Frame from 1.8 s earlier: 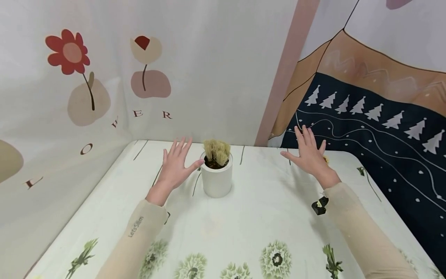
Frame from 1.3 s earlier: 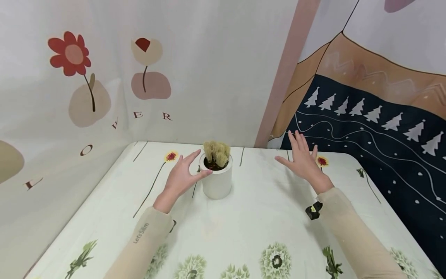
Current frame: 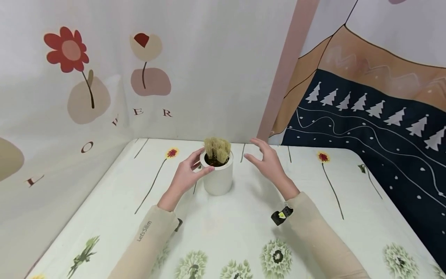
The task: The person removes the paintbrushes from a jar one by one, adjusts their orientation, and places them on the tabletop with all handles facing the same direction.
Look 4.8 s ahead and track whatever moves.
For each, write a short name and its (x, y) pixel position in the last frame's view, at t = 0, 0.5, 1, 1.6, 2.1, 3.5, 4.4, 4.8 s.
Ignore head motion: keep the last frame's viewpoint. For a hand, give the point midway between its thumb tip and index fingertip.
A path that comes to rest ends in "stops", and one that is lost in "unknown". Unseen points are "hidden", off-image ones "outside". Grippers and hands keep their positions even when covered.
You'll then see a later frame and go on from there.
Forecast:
narrow orange-handled paintbrush: hidden hidden (224, 153) (223, 153) (221, 155) (231, 139) (249, 136) (255, 142)
right hand: (241, 147) (225, 148) (223, 149) (223, 150) (221, 152) (233, 123) (253, 113) (256, 119)

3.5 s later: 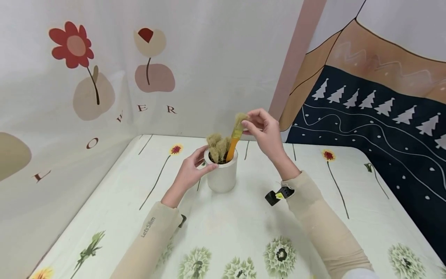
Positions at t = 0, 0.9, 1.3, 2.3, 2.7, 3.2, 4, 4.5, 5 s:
narrow orange-handled paintbrush: (236, 137) (253, 134) (258, 137) (264, 150) (262, 158) (260, 164) (259, 169) (261, 169) (260, 174)
right hand: (238, 120) (258, 110) (261, 117) (263, 134) (260, 141) (257, 148) (254, 153) (254, 155) (256, 149)

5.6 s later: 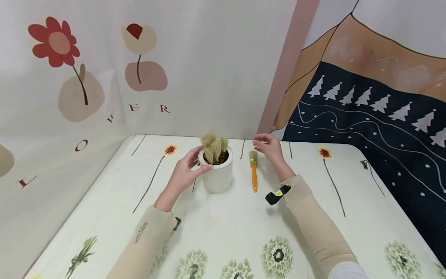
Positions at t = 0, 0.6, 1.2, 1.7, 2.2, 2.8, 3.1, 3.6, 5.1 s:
medium orange-handled paintbrush: hidden hidden hidden hidden (213, 152) (213, 152) (215, 152) (217, 150) (250, 126)
right hand: (248, 138) (237, 138) (222, 142) (213, 146) (212, 153) (213, 152) (213, 149) (217, 143) (256, 105)

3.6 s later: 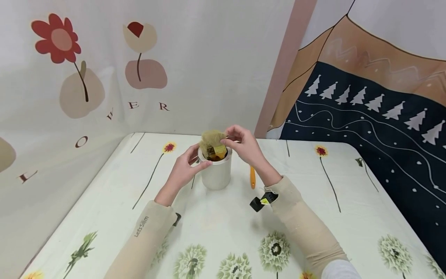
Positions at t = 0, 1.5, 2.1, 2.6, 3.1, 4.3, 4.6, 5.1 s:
medium orange-handled paintbrush: (217, 146) (248, 123) (260, 130) (266, 135) (268, 146) (265, 165) stops
right hand: (216, 140) (255, 103) (266, 109) (270, 118) (271, 128) (263, 148) stops

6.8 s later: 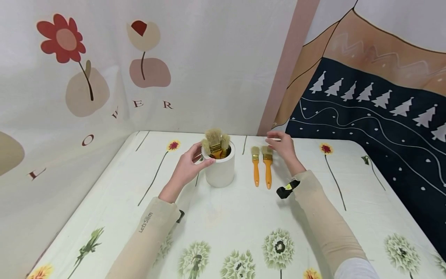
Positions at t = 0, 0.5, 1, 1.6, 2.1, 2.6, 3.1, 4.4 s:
wide orange-handled paintbrush: hidden hidden hidden hidden (218, 144) (218, 143) (222, 138) (267, 119)
right hand: (261, 136) (250, 134) (235, 134) (215, 139) (214, 145) (215, 142) (219, 128) (268, 105)

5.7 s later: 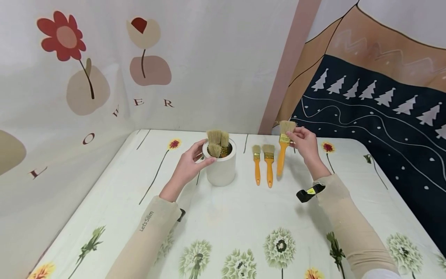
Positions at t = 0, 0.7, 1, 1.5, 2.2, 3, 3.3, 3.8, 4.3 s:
wide orange-handled paintbrush: (284, 148) (284, 158) (283, 162) (282, 164) (282, 168) stops
right hand: (283, 130) (282, 143) (281, 148) (279, 151) (283, 147) (276, 142) (271, 140) (261, 139) (243, 139)

